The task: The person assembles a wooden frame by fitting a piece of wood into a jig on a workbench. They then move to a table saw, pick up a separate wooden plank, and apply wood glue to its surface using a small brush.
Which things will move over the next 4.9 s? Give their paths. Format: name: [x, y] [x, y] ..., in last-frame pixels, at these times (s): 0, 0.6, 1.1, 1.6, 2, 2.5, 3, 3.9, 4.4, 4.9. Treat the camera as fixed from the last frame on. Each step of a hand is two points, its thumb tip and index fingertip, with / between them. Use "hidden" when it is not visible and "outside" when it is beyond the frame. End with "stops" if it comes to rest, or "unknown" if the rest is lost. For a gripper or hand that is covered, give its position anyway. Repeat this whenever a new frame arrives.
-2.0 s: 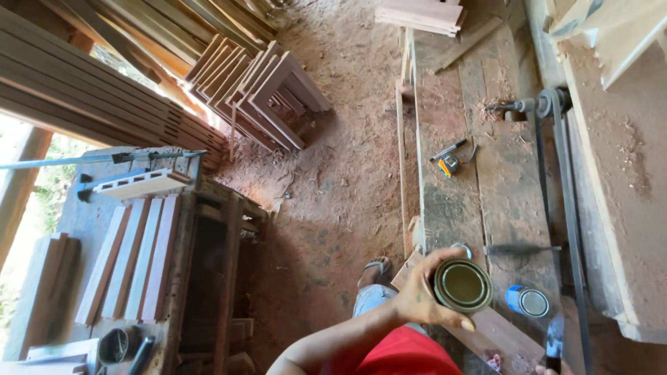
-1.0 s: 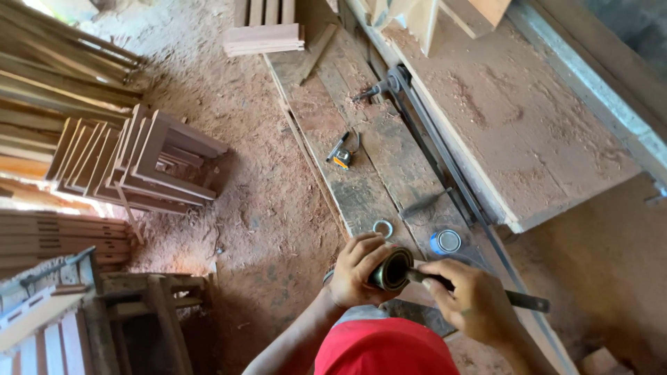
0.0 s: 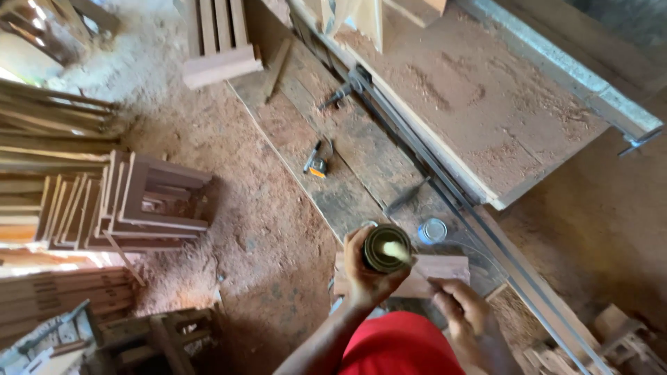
yellow-labeled tin can: [387, 249] [416, 261] [415, 264] [419, 264] [415, 265] [415, 264] [414, 264] [408, 220] stops
round metal can lid: [369, 226] [369, 226] [369, 226] [369, 226] [369, 226] [369, 226] [369, 226] [369, 226] [374, 233] [409, 220]
long dark metal putty blade: [435, 285] [463, 277] [468, 289] [472, 286] [473, 285] [469, 290] [463, 285] [502, 307] [519, 318] [503, 305]
left hand: [407, 261]/[372, 227] [429, 282]/[407, 240] [425, 284]/[410, 242] [425, 286]/[414, 243] [422, 287]/[408, 244] [421, 287]/[409, 244] [422, 286]/[409, 243] [411, 241]/[394, 208] [376, 242]/[371, 226] [413, 233]/[410, 212]
right hand: [438, 301]/[426, 290] [476, 299]/[470, 274] [472, 305]/[468, 274] [482, 302]/[476, 279] [481, 303]/[475, 277] [470, 310]/[470, 279] [471, 303]/[468, 276] unknown

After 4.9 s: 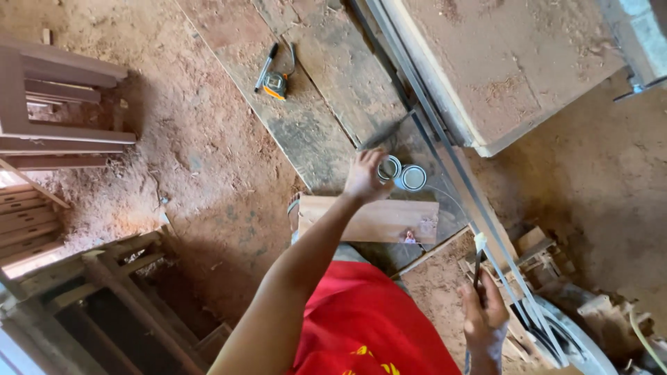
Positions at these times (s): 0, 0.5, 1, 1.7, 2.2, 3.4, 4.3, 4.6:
long dark metal putty blade: [477, 275] [480, 287] [482, 290] [456, 277] [449, 274] [438, 262] [434, 266] [433, 270]
short wide wooden plank: [369, 221] [369, 221] [369, 221] [366, 218] [372, 239] [370, 252] [370, 260] [369, 261]
left hand: [389, 181]/[388, 156] [385, 181]/[389, 156] [408, 151]/[403, 153] [362, 247]/[371, 205] [376, 265]/[379, 231] [377, 276]/[369, 247] [377, 281]/[369, 252] [379, 283]/[370, 253]
right hand: [468, 289]/[476, 265] [470, 303]/[481, 280] [476, 306]/[484, 287] [456, 291]/[458, 271] [449, 286]/[450, 268] [447, 282]/[436, 262] [439, 285]/[431, 265] [442, 292]/[433, 275]

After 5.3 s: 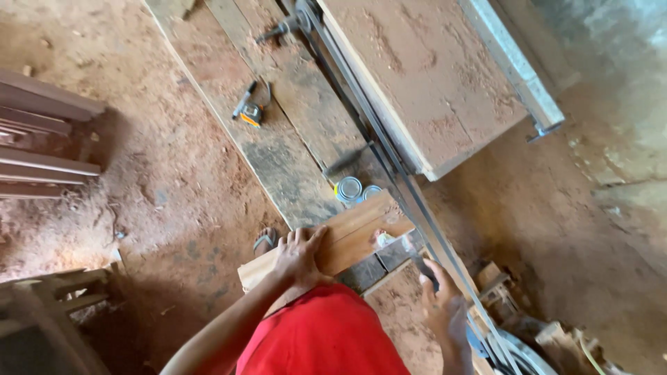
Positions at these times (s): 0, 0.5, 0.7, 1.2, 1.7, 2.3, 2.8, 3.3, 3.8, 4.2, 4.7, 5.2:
long dark metal putty blade: [426, 271] [393, 229] [378, 228] [284, 232] [232, 216] [266, 195] [301, 167] [310, 169] [313, 165] [311, 175] stops
short wide wooden plank: [328, 248] [286, 247] [267, 250] [186, 252] [127, 253] [159, 231] [232, 191] [245, 189] stops
left hand: [331, 282]/[324, 225] [302, 282]/[275, 225] [290, 281]/[253, 227] [212, 277]/[167, 231] [156, 284]/[107, 231] [182, 257]/[150, 200] [251, 212]/[230, 171] [266, 210]/[243, 169] stops
right hand: [426, 282]/[430, 260] [399, 241]/[396, 220] [378, 237]/[375, 216] [287, 242]/[280, 222] [247, 231]/[226, 210] [273, 207]/[259, 192] [305, 175]/[294, 165] [317, 176]/[310, 172] [320, 172]/[313, 168] [319, 182]/[309, 176] stops

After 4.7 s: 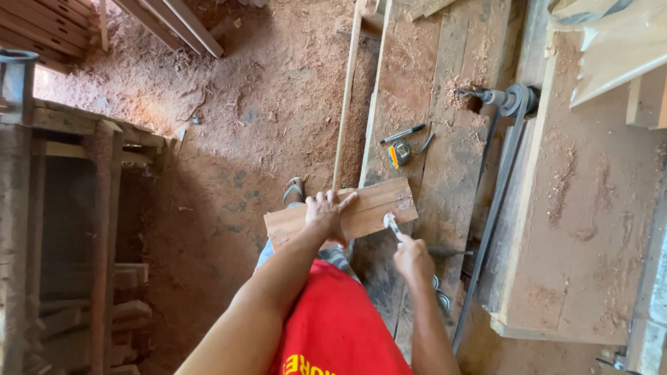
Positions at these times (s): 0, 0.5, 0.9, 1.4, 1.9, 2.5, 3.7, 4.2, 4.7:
long dark metal putty blade: [400, 236] [398, 235] [407, 229] [400, 235] [401, 236] [406, 234] [401, 240] [384, 236] [399, 238]
right hand: [402, 248]/[396, 236] [402, 247]/[395, 234] [413, 244]/[408, 229] [404, 241]/[403, 227] [410, 252]/[402, 236] [411, 245]/[403, 236] [403, 248]/[402, 234] [386, 243]/[386, 229] [403, 252]/[398, 237]

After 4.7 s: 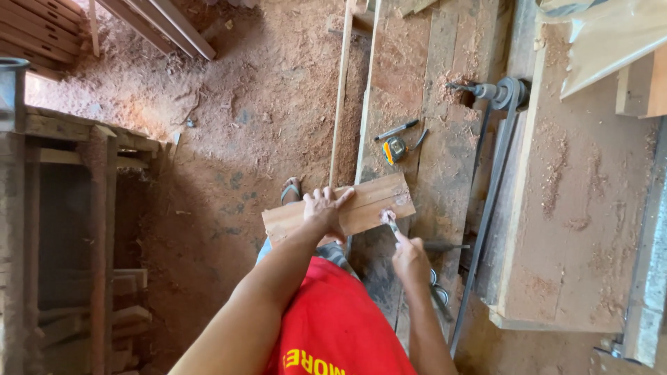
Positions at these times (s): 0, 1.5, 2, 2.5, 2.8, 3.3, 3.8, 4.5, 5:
long dark metal putty blade: [397, 233] [392, 233] [402, 228] [396, 231] [397, 234] [407, 230] [384, 233] [398, 231] [396, 232]
right hand: [401, 247]/[396, 233] [395, 241]/[396, 227] [405, 241]/[404, 227] [398, 243]/[391, 229] [402, 246]/[394, 237] [412, 240]/[407, 226] [388, 241]/[385, 227] [404, 244]/[397, 235] [399, 243]/[392, 234]

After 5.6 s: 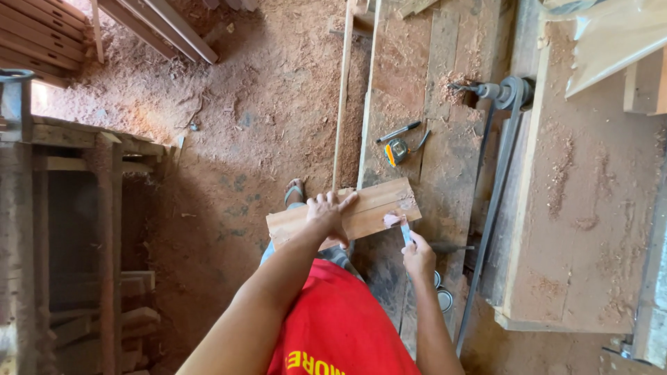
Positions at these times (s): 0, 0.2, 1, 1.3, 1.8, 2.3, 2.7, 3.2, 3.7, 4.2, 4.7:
long dark metal putty blade: [407, 235] [401, 236] [411, 229] [395, 218] [393, 232] [410, 240] [394, 227] [390, 233] [419, 239] [401, 243] [390, 244]
right hand: [411, 246]/[409, 232] [404, 245]/[404, 230] [411, 237]/[411, 224] [390, 231]/[394, 218] [391, 254]/[391, 238] [405, 258]/[412, 243] [392, 238]/[394, 227] [391, 257]/[389, 241] [423, 255]/[423, 236] [404, 255]/[405, 241] [392, 257]/[394, 244]

